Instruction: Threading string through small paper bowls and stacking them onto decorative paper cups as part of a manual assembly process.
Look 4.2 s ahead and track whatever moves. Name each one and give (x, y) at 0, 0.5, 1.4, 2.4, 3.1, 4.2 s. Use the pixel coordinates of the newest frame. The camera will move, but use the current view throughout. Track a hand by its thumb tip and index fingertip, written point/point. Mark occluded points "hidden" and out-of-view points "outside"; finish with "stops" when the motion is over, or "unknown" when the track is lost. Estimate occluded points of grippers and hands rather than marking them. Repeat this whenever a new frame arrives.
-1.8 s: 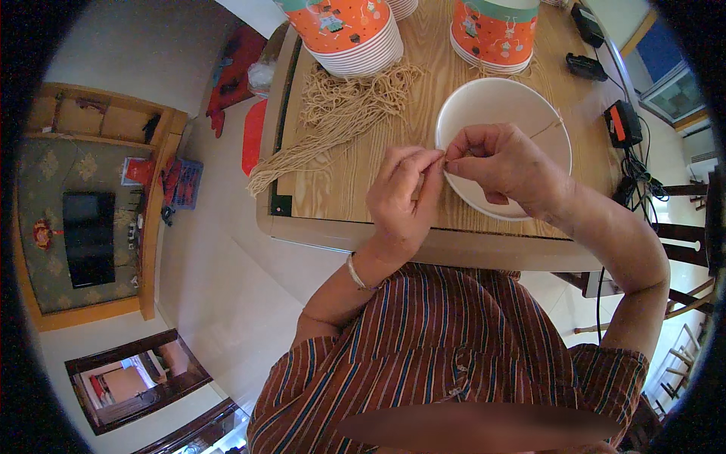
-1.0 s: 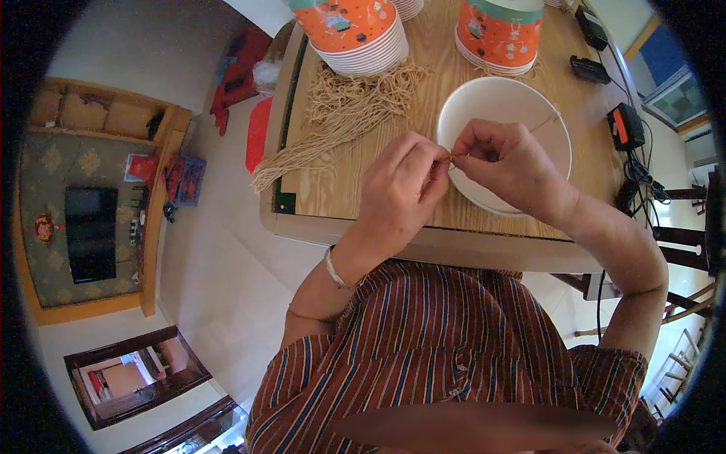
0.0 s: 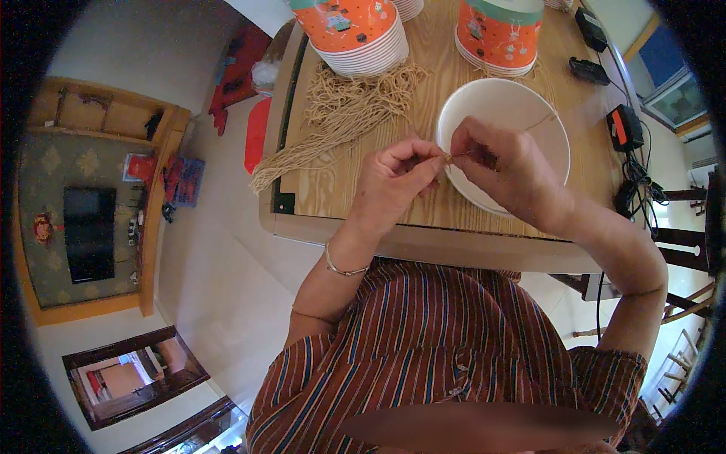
tan twine string: (449, 159) (449, 160) (461, 164) stops
left hand: (438, 161)/(443, 157) (438, 166)/(440, 159) (456, 173)/(449, 168) (448, 169)/(449, 166) stops
right hand: (462, 160)/(465, 156) (470, 182)/(464, 160) (470, 162)/(472, 160) (466, 171)/(468, 157) (471, 165)/(472, 169) (469, 176)/(470, 156)

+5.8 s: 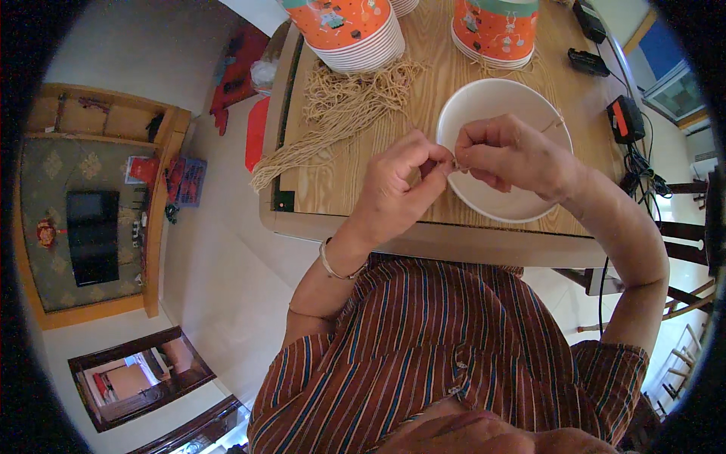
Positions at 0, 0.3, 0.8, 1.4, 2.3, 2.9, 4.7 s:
right hand: (461, 159)/(464, 175) (464, 161)/(462, 153) (467, 165)/(470, 156) (463, 156)/(470, 173) (459, 171)/(460, 167) (465, 158)/(473, 172) (464, 157)/(469, 159)

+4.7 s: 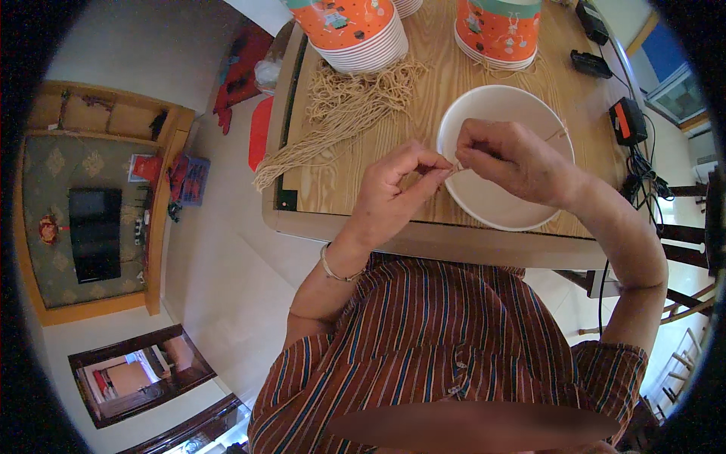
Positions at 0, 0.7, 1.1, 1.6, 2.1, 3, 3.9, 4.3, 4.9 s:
orange paper bowl with white interior: (506, 158) (507, 155) (509, 155) (510, 157) (509, 157) (506, 157) (501, 172) (498, 179) (525, 67)
tan twine string: (458, 168) (450, 169) (451, 169) (454, 164) (456, 162) (481, 105) (434, 150) (435, 161) (449, 12)
left hand: (443, 176)/(444, 170) (433, 178)/(432, 172) (428, 178)/(429, 160) (443, 175)/(441, 168) (443, 179)/(442, 167) (438, 152)/(429, 147) (422, 142)/(427, 140) (432, 158)/(429, 159) (446, 71)/(434, 58)
right hand: (466, 157)/(470, 160) (465, 165)/(472, 162) (461, 163)/(468, 154) (455, 153)/(449, 140) (462, 150)/(449, 129) (528, 72)/(532, 75) (540, 89)/(546, 96) (556, 156)/(562, 156) (594, 68)/(597, 66)

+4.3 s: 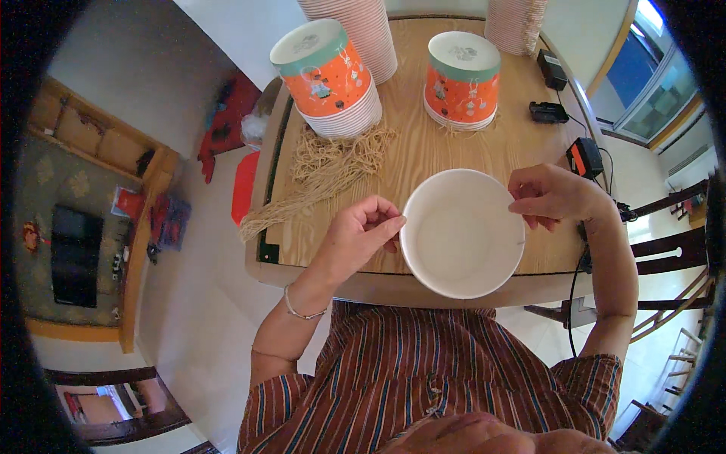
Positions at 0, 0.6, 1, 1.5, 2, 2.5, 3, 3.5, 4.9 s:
orange paper bowl with white interior: (462, 234) (482, 133) outside outside (468, 36) (460, 57) (459, 70) (455, 74) (460, 82)
tan twine string: (404, 221) (416, 88) outside hidden hidden hidden hidden hidden hidden
left hand: (401, 219)/(399, 220) (411, 143)/(401, 132) (417, 11)/(413, 3) (438, 31)/(441, 27) (448, 80)/(454, 71) (448, 105)/(454, 98) (446, 118)/(453, 110) (441, 122)/(447, 114) (432, 119)/(412, 93)
right hand: (516, 206)/(522, 205) (546, 120)/(549, 118) (523, 4)/outside (514, 8)/(498, 0) (498, 38)/(488, 30) (489, 42)/(477, 35) (482, 58)/(470, 51) (476, 64)/(465, 54) (492, 74)/(487, 71)

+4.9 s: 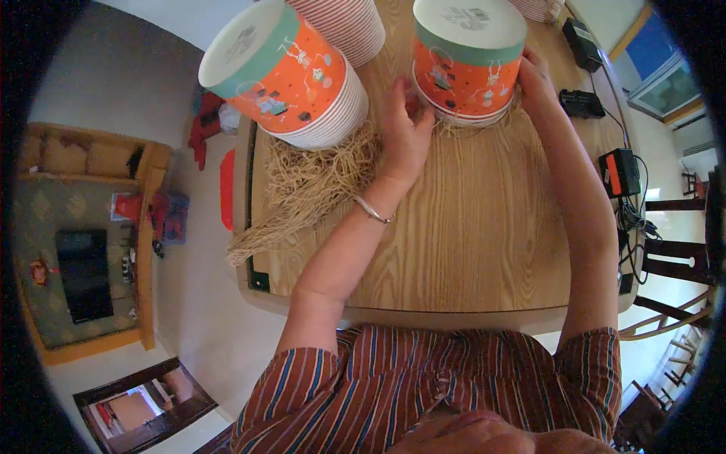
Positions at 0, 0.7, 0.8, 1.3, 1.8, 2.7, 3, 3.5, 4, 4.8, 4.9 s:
orange paper bowl with white interior: (467, 59) (471, 59) (472, 59) (471, 58) (471, 57) (475, 49) (476, 50) (475, 49) (477, 53) (489, 55) (484, 53)
left hand: (432, 109)/(404, 76) (435, 107)/(405, 73) (437, 106)/(405, 73) (436, 109)/(410, 73) (433, 113)/(423, 84) (428, 109)/(426, 91) (416, 84)/(408, 64) (412, 90)/(396, 57) (420, 94)/(404, 55) (444, 121)/(410, 56) (449, 126)/(412, 57)
right hand: (508, 47)/(500, 41) (517, 78)/(512, 77) (518, 80)/(514, 77) (516, 81)/(517, 73) (519, 111)/(518, 100) (501, 124)/(490, 108) (556, 52)/(555, 41) (533, 77)/(521, 54) (521, 93)/(521, 61) (511, 75)/outside (505, 74)/outside

